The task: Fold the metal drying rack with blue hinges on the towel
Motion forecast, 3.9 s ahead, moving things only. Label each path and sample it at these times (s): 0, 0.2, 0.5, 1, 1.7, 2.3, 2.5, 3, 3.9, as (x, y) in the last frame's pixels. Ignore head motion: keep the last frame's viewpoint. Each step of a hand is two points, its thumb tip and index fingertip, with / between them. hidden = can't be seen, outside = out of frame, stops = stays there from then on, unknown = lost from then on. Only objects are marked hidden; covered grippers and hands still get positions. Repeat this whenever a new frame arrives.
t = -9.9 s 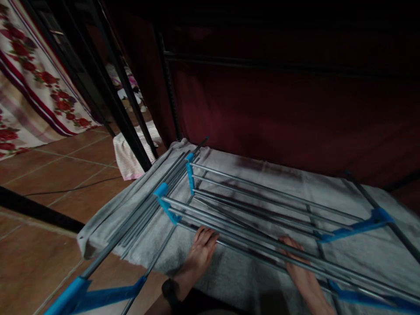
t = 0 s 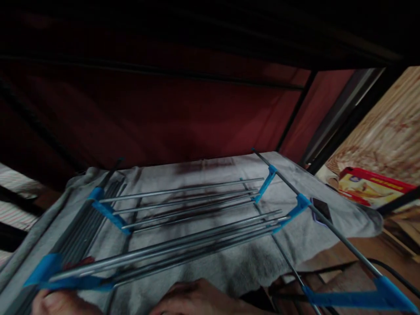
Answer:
right hand: outside (175, 273)/(155, 274) (147, 260)/(142, 255) (156, 295)/(130, 286) (129, 282)/(118, 270) (129, 282)/(120, 268) (129, 281)/(120, 267) (130, 279)/(114, 269) (151, 250)/(154, 256)

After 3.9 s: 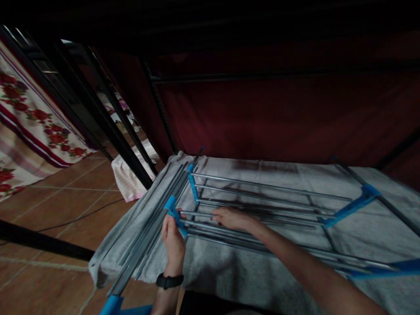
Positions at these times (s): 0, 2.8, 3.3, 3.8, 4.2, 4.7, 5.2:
metal drying rack with blue hinges: (257, 231) (253, 220) (252, 216) (254, 212) stops

